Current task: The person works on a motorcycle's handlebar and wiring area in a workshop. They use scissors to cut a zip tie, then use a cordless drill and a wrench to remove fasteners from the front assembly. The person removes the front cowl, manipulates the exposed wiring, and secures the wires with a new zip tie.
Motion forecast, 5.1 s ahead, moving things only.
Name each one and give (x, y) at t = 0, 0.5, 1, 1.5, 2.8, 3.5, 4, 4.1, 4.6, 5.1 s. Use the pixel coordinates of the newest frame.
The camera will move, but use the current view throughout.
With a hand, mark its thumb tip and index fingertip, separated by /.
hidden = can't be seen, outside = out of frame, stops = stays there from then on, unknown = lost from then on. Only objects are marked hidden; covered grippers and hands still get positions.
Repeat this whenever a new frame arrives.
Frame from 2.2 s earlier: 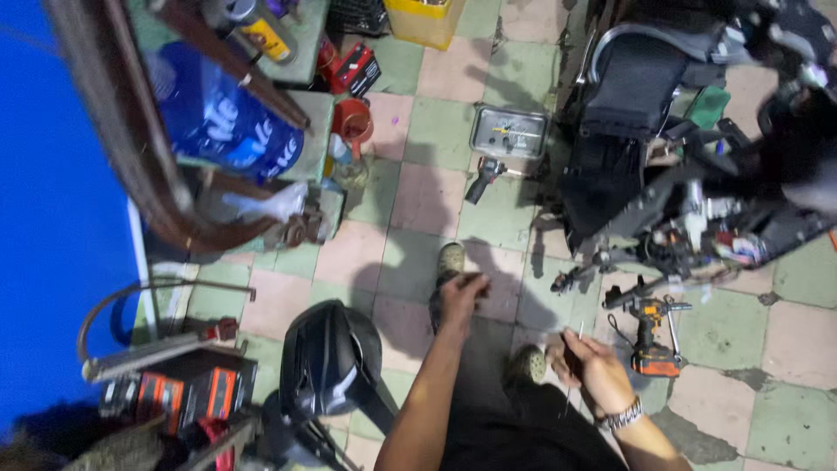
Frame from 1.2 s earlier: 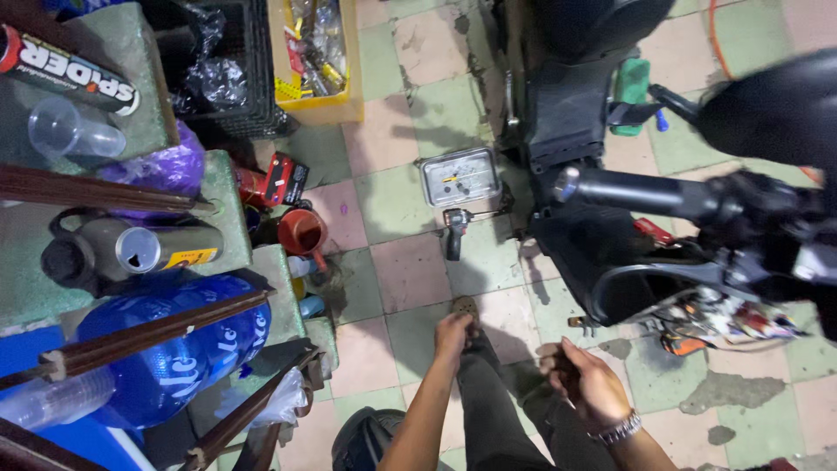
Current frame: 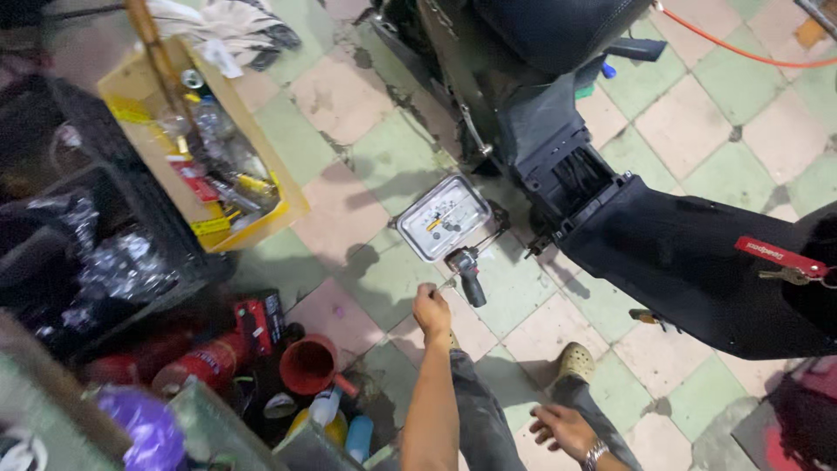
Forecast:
left hand: (436, 280)/(433, 274) (430, 327)/(418, 330) (528, 374)/(523, 368) (782, 403)/(760, 392) outside outside outside outside outside outside
right hand: (528, 400)/(522, 411) (545, 405)/(543, 406) (611, 421)/(594, 414) (756, 421)/(733, 413) outside outside outside outside outside outside

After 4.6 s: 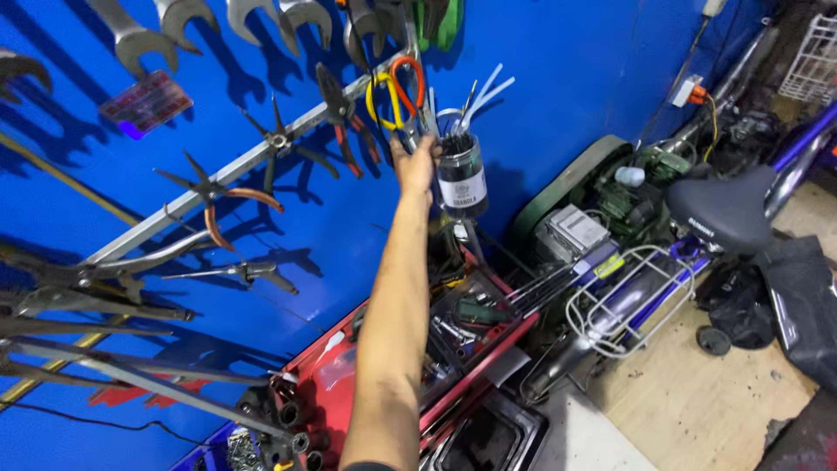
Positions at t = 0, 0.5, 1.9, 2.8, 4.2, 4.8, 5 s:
scissors with yellow and orange handles: (403, 115) (408, 448) hidden hidden hidden hidden hidden
left hand: (434, 126)/(407, 121) (451, 434)/(439, 408) unknown
right hand: (542, 426)/(540, 423) (492, 418)/(493, 416) unknown

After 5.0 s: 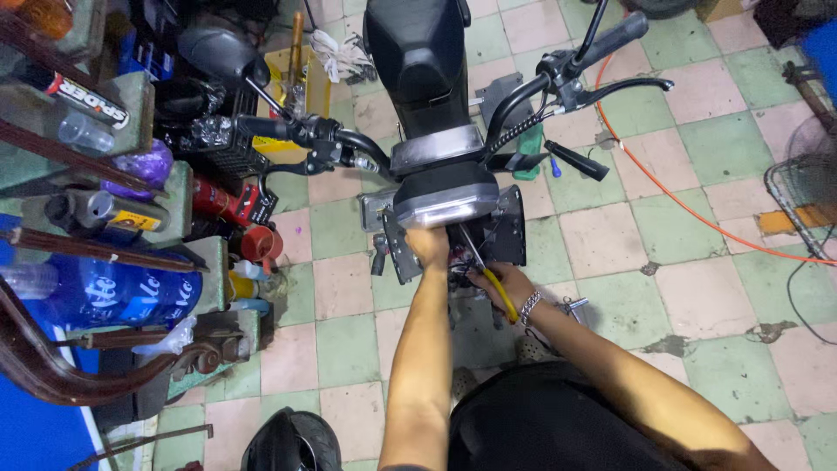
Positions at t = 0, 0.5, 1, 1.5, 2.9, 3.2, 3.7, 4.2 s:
scissors with yellow and orange handles: (487, 272) (511, 276) (553, 307) (587, 394) (695, 374) (725, 320) (727, 255) (728, 235)
left hand: (434, 201)/(422, 199) (434, 211)/(422, 206) (418, 299)/(421, 311) (500, 389)/(495, 384) (650, 417)/(653, 417) (704, 350)/(707, 352) (749, 259)/(734, 261) (742, 244)/(726, 248)
right hand: (470, 275)/(476, 278) (494, 277)/(502, 281) (535, 302)/(539, 311) (571, 400)/(579, 406) (682, 379)/(699, 391) (710, 329)/(737, 333) (725, 267)/(738, 268) (727, 249)/(746, 246)

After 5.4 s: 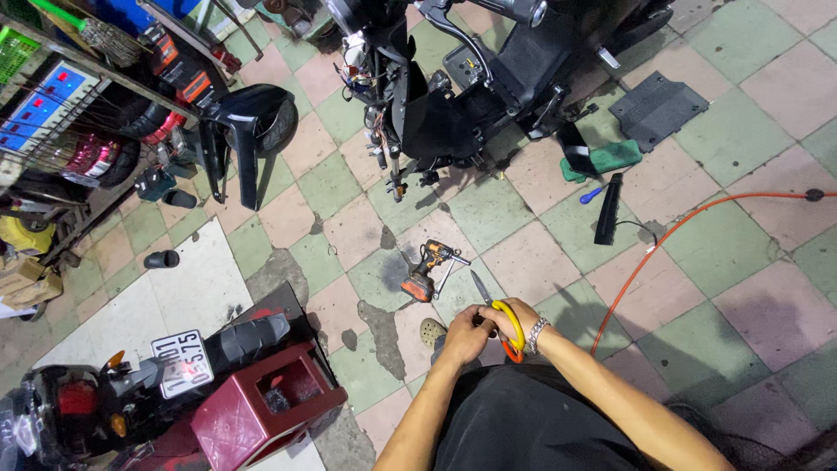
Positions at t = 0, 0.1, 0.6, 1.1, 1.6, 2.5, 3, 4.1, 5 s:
scissors with yellow and orange handles: (497, 310) (499, 308) (525, 272) (588, 161) outside hidden hidden hidden hidden
motorcycle handlebar with headlight and mirrors: (366, 13) (366, 13) (366, 13) (366, 13) (366, 13) (366, 13) outside (338, 40) (338, 40)
left hand: (491, 322)/(489, 316) (494, 321)/(492, 315) (502, 300)/(504, 298) (506, 241)/(511, 241) (510, 197)/(508, 199) (434, 237)/(437, 237) (363, 192)/(366, 191) (397, 113)/(405, 112) (395, 117)/(398, 106)
right hand: (480, 309)/(491, 326) (483, 310)/(493, 324) (508, 269)/(518, 279) (585, 185)/(598, 170) outside (467, 219)/(467, 217) (381, 125)/(384, 110) (400, 127)/(406, 141) (353, 200)/(360, 198)

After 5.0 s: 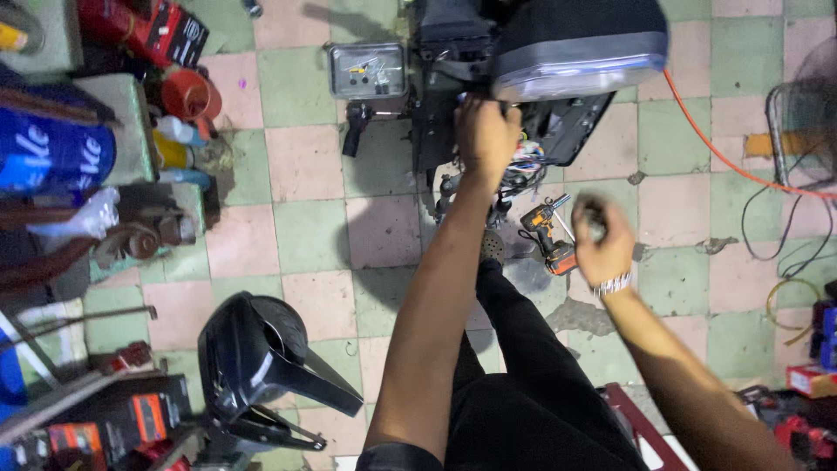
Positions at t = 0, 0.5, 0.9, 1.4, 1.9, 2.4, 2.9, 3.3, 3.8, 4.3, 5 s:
orange and black cordless drill: (549, 237) (549, 237) (563, 253) (551, 285) (573, 319) (562, 332) (543, 312) (551, 242) (536, 212) (543, 215) (590, 206)
silver ring wrench: (564, 225) (564, 225) (564, 225) (564, 225) (586, 242) (566, 290) (477, 255) (446, 208) (453, 173) (450, 168) (474, 130)
left hand: (517, 104)/(499, 93) (551, 252)/(540, 234) (508, 318)/(511, 308) (497, 315)/(491, 311) (553, 241)/(560, 224) (541, 305)/(534, 299) (459, 261)/(453, 249) (424, 226)/(430, 207) (437, 189)/(442, 184) (436, 188)/(441, 182) (461, 153)/(467, 143)
right hand: (582, 215)/(586, 204) (556, 303)/(558, 299) (535, 260)/(558, 248) (530, 294)/(547, 274) (541, 317)/(541, 317) (529, 330)/(535, 328) (515, 327)/(517, 306) (519, 229)/(533, 211) (514, 200)/(533, 182) (521, 204)/(541, 187) (575, 191)/(574, 194)

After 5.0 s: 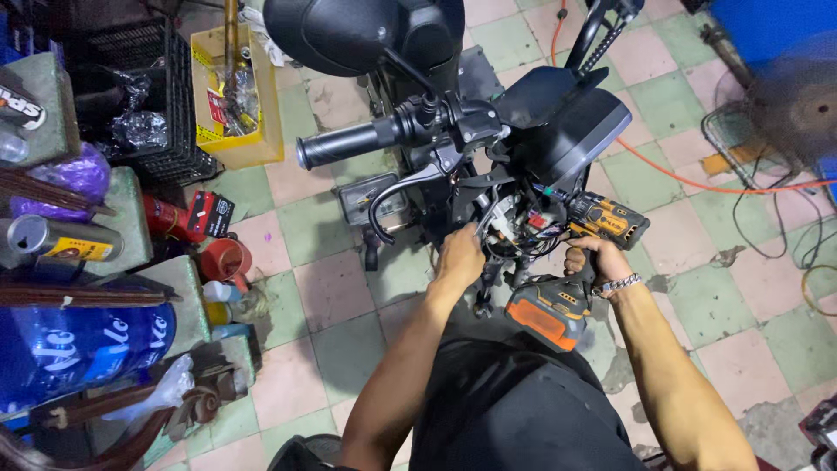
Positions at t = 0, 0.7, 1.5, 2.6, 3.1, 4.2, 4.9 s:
orange and black cordless drill: (591, 249) (584, 245) (568, 245) (563, 249) (563, 256) (581, 307) (596, 281)
silver ring wrench: (485, 218) (478, 194) hidden hidden (460, 259) (558, 341) (560, 325)
left hand: (475, 239)/(477, 230) (479, 209)/(478, 208) (461, 213)/(461, 207) (460, 221)/(458, 214) (478, 234)/(483, 243) (569, 346)/(570, 347) (577, 330)/(577, 332)
right hand: (574, 241)/(574, 244) (566, 237)/(562, 237) (550, 243)/(550, 243) (546, 247)/(549, 245) (546, 255)/(549, 255) (578, 296)/(574, 295) (599, 290)/(590, 292)

